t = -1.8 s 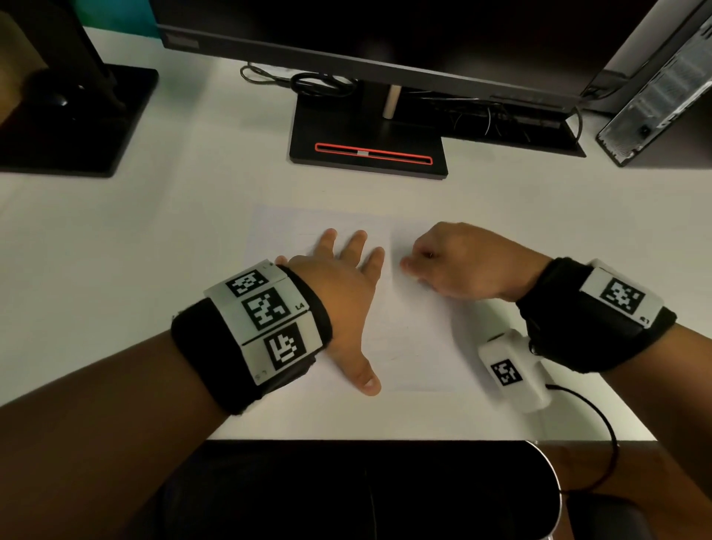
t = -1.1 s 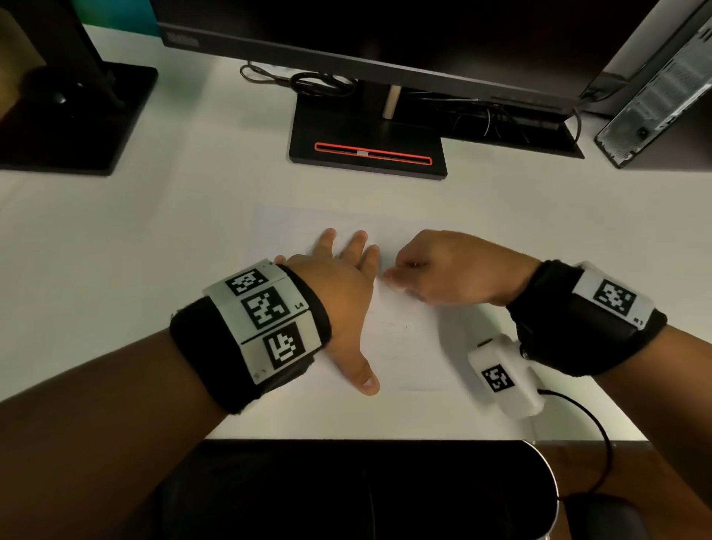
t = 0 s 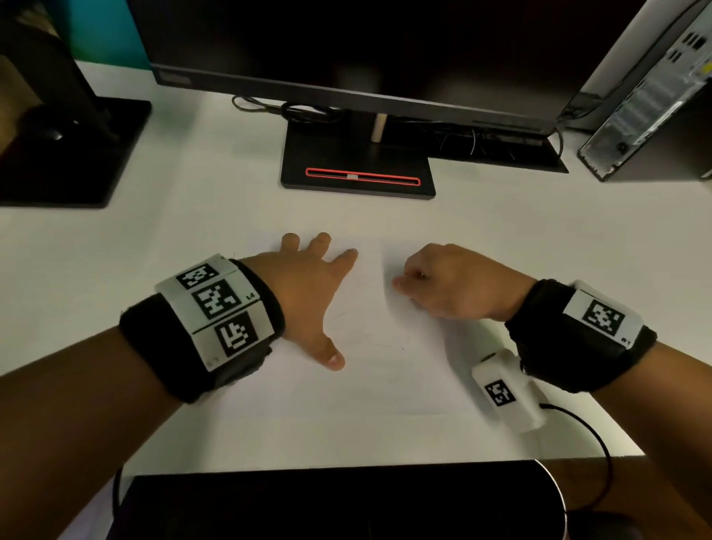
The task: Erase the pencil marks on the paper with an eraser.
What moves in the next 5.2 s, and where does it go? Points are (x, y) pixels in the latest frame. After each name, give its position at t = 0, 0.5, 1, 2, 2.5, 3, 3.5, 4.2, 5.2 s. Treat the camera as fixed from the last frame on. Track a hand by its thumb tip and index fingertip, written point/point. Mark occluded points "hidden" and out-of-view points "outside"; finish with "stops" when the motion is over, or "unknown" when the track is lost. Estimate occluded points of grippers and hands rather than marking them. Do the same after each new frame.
right hand: (395, 276)/(422, 301) (412, 257)/(431, 284) (404, 269)/(431, 295) (405, 254)/(429, 278) (408, 254)/(433, 276) (396, 252)/(421, 274) (392, 261)/(417, 283) (422, 254)/(444, 278) (410, 245)/(427, 271)

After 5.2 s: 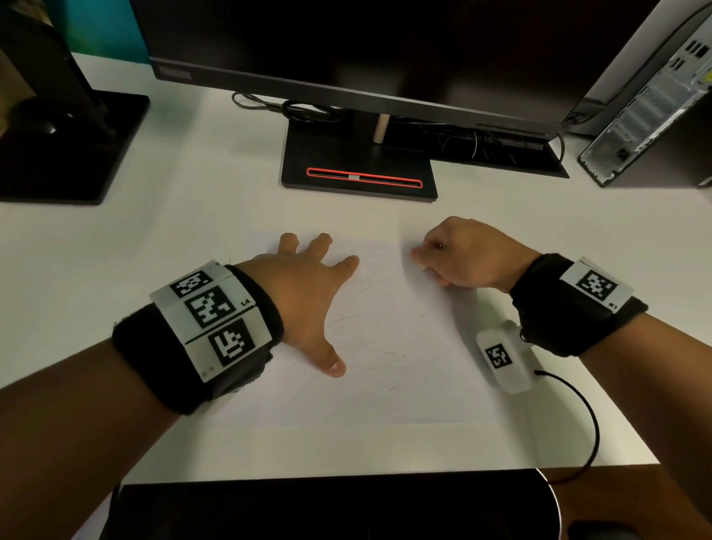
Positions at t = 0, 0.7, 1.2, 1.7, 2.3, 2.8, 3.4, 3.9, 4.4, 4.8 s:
small white eraser: hidden hidden hidden hidden (374, 276) (378, 271) (379, 291) (379, 287) (382, 293) (379, 331)
right hand: (412, 248)/(429, 275) (389, 252)/(409, 276) (380, 250)/(401, 277) (378, 252)/(403, 277) (378, 266)/(406, 289) (377, 261)/(408, 281) (380, 284)/(415, 301) (379, 281)/(414, 297) (377, 286)/(417, 300) (377, 323)/(420, 329)

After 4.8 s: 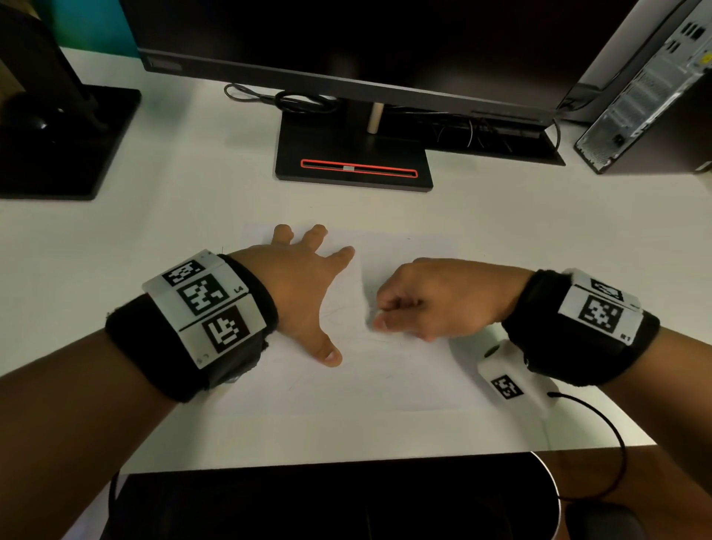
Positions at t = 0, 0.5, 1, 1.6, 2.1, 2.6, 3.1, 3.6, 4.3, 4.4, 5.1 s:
small white eraser: (375, 320) (376, 319) (388, 316) (391, 349) (401, 345) (416, 351) (437, 332) (494, 299) (479, 285) (546, 270) (395, 263)
left hand: (333, 366)/(348, 249) (331, 366)/(349, 250) (331, 366)/(349, 250) (331, 367)/(348, 249) (331, 365)/(347, 249) (332, 366)/(347, 249) (325, 372)/(337, 247) (304, 382)/(338, 253) (324, 403)/(351, 262) (324, 404)/(354, 263) (327, 406)/(335, 257)
right hand: (373, 312)/(416, 318) (373, 313)/(416, 320) (384, 314)/(427, 322) (386, 345)/(431, 348) (394, 344)/(437, 346) (411, 358)/(456, 360) (437, 325)/(431, 345) (487, 299)/(476, 310) (480, 281)/(461, 283) (544, 270)/(536, 271) (397, 262)/(382, 282)

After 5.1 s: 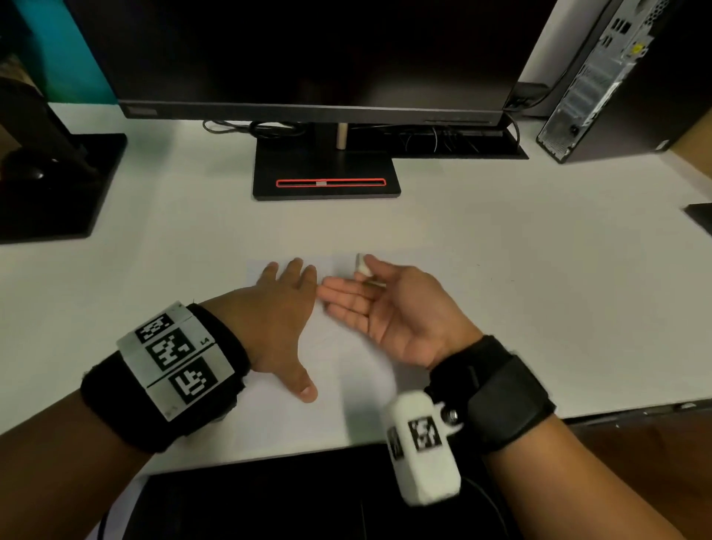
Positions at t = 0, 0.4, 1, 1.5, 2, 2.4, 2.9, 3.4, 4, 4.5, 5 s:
small white eraser: (363, 265) (383, 246) (412, 298) (423, 335) (383, 373) (389, 353) (387, 342) (375, 351) (375, 341) (362, 360) (356, 363)
left hand: (311, 400)/(311, 266) (314, 400)/(302, 264) (288, 397)/(328, 277) (314, 414)/(337, 277) (315, 414)/(347, 282) stops
right hand: (366, 264)/(351, 283) (384, 248)/(364, 258) (408, 294)/(414, 305) (418, 334)/(446, 360) (382, 367)/(410, 391) (384, 354)/(415, 376) (383, 343)/(412, 360) (374, 348)/(407, 361) (372, 340)/(407, 352) (360, 353)/(396, 362) (355, 359)/(393, 364)

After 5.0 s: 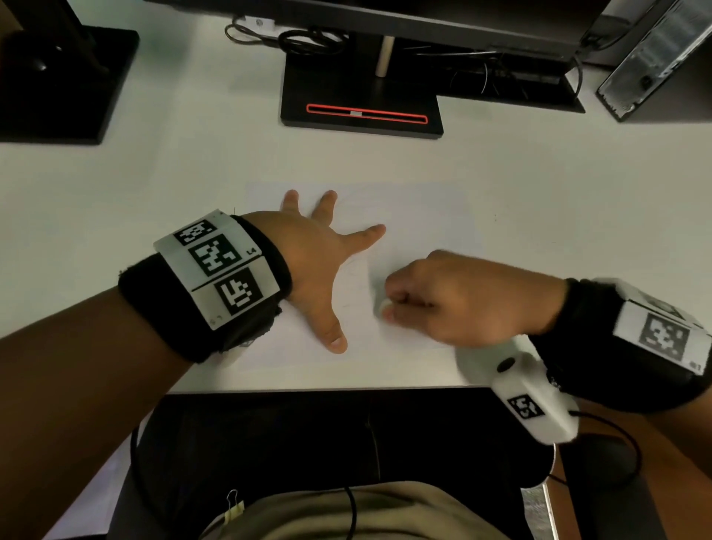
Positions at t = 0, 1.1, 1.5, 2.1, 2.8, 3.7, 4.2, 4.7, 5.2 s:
small white eraser: (386, 307) (387, 273) (381, 282) (385, 259) hidden hidden hidden hidden hidden
left hand: (338, 355)/(380, 226) (335, 357)/(379, 227) (335, 353)/(364, 216) (336, 353)/(358, 215) (334, 355)/(357, 215) (334, 353)/(342, 210) stops
right hand: (385, 303)/(426, 312) (383, 271)/(421, 285) (376, 277)/(417, 289) (381, 257)/(417, 271) (382, 233)/(415, 249) (371, 230)/(406, 244) (374, 206)/(406, 223) (371, 205)/(403, 223) (377, 203)/(407, 222)

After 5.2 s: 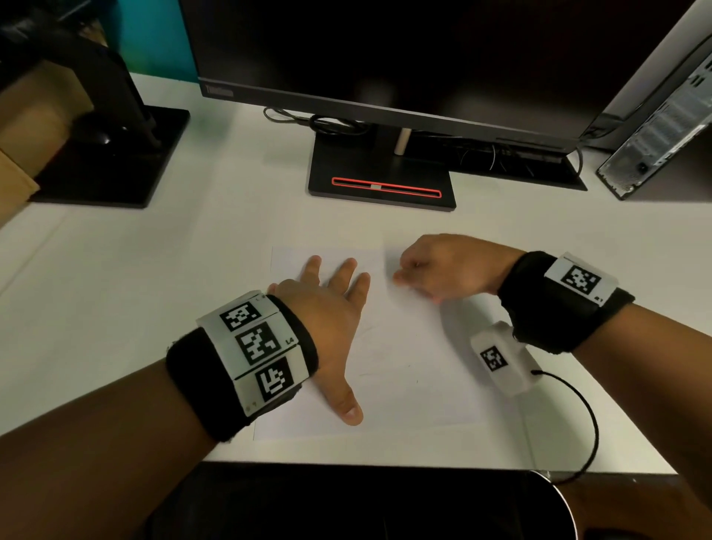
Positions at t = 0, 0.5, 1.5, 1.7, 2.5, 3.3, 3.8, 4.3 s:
left hand: (351, 424)/(364, 276) (351, 424)/(364, 276) (361, 340)/(333, 274) (358, 342)/(325, 284) (359, 342)/(328, 273) (359, 336)/(329, 266) (361, 335)/(328, 264) (361, 335)/(356, 263)
right hand: (394, 272)/(423, 292) (384, 267)/(414, 287) (402, 249)/(421, 271) (377, 264)/(404, 282) (360, 265)/(390, 282) (365, 258)/(392, 277) (381, 258)/(409, 276) (378, 290)/(414, 301)

